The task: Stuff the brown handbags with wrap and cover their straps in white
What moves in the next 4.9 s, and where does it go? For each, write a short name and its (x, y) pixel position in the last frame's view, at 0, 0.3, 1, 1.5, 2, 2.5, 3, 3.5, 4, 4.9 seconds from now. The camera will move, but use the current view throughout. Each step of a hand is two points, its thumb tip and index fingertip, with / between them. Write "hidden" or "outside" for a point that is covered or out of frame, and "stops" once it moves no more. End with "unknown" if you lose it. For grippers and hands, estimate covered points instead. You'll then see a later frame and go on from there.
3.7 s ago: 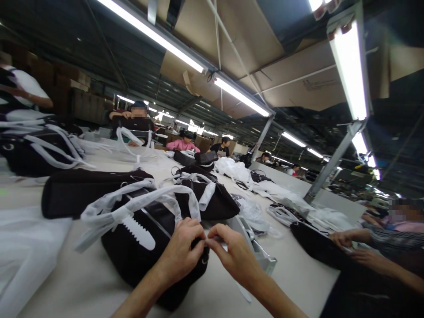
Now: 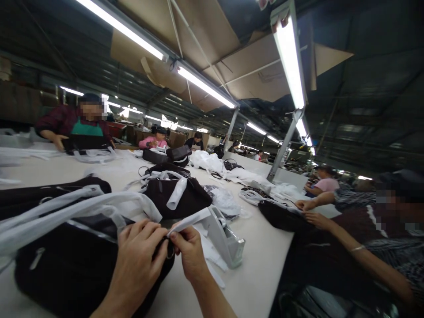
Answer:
dark brown handbag with white-wrapped handles: (89, 265) (83, 271) (87, 267) (90, 263) (94, 270) (87, 274) (86, 274) (84, 274) (83, 275) (90, 270)
short white wrapping strip: (190, 220) (190, 225) (185, 225) (185, 223) (186, 223) (182, 224) (178, 219) (181, 221) (184, 230) (194, 237)
left hand: (162, 239)/(168, 238) (165, 240)/(168, 246) (166, 242)/(167, 245) (165, 241)/(167, 243) (163, 241)/(166, 247) (161, 241)/(164, 250) (163, 245)/(164, 253) (160, 243)/(163, 251) (160, 248)/(166, 253) (151, 239)/(166, 227)
right hand: (167, 235)/(169, 237) (169, 239)/(171, 241) (229, 224)/(231, 227) (239, 233)/(242, 239) (230, 260)/(233, 272) (165, 244)/(169, 256) (164, 240)/(168, 252) (171, 240)/(180, 235) (165, 250)/(164, 250) (170, 246)/(170, 239)

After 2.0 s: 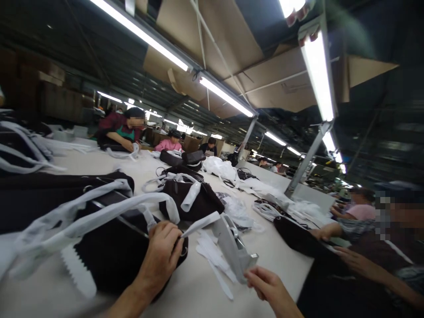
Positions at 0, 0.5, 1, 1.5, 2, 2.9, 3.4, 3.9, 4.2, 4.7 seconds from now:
dark brown handbag with white-wrapped handles: (123, 251) (117, 253) (116, 253) (115, 252) (115, 253) (120, 250) (123, 248) (123, 249) (125, 252) (136, 255)
short white wrapping strip: (201, 223) (198, 224) (194, 218) (196, 220) (199, 229) (206, 238) (206, 239) (207, 244) (205, 250) (205, 252)
left hand: (179, 236)/(182, 242) (178, 236)/(180, 245) (179, 240)/(180, 247) (177, 238)/(179, 246) (177, 242)/(182, 248) (169, 233)/(182, 223) (170, 229)/(178, 233) (166, 228)/(180, 231) (170, 232)/(179, 242) (172, 239)/(181, 247)
right hand: (241, 267)/(244, 280) (182, 239)/(185, 251) (180, 235)/(183, 248) (186, 237)/(194, 234) (181, 245)/(179, 245) (185, 243)/(184, 236) (185, 243)/(183, 239) (185, 244)/(183, 246) (185, 247)/(183, 252) (186, 249)/(183, 256)

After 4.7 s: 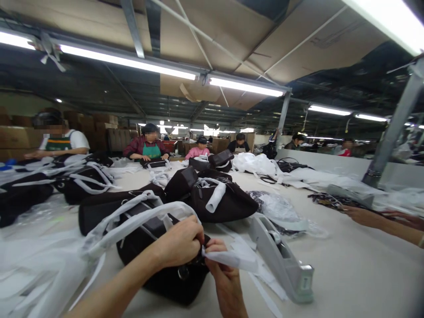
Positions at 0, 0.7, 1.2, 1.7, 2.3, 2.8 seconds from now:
dark brown handbag with white-wrapped handles: (160, 254) (170, 260) (166, 255) (164, 255) (169, 256) (167, 257)
short white wrapping strip: (229, 259) (231, 255) (231, 253) (229, 244) (229, 235) (233, 238)
left hand: (192, 242)/(202, 251) (194, 249)/(195, 253) (191, 235)/(200, 240) (194, 255)/(198, 264) (198, 242)/(208, 244) (207, 240)/(208, 249)
right hand: (207, 254)/(206, 261) (209, 251)/(207, 256) (210, 252)/(207, 252) (207, 249)/(205, 247) (209, 250)/(208, 254) (227, 244)/(219, 245)

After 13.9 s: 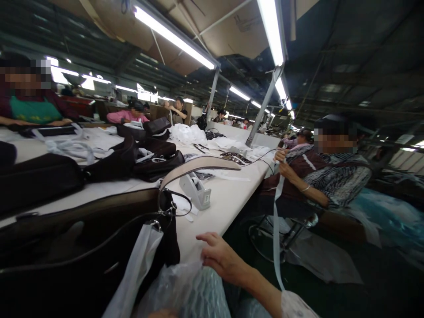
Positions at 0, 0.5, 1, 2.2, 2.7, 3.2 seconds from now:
clear bubble wrap sheet: (189, 290) (231, 280) (227, 263) (268, 270) (296, 273) (275, 274)
right hand: (204, 261)/(201, 261) (215, 246)/(217, 239) (276, 238)/(278, 237) (276, 225)/(288, 229) unknown

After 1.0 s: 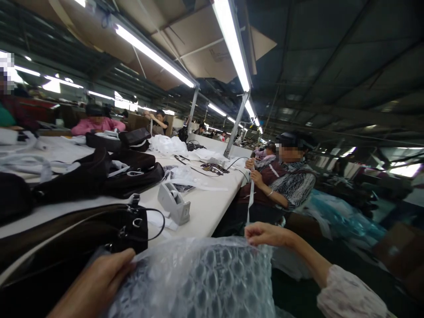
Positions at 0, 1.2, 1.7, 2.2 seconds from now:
clear bubble wrap sheet: (205, 281) (241, 280) (263, 278) (248, 284)
left hand: (139, 264)/(128, 281) (188, 291)/(193, 284) (203, 278)/(200, 278) (205, 270)/(204, 277)
right hand: (249, 247)/(252, 246) (245, 234)/(256, 236) unknown

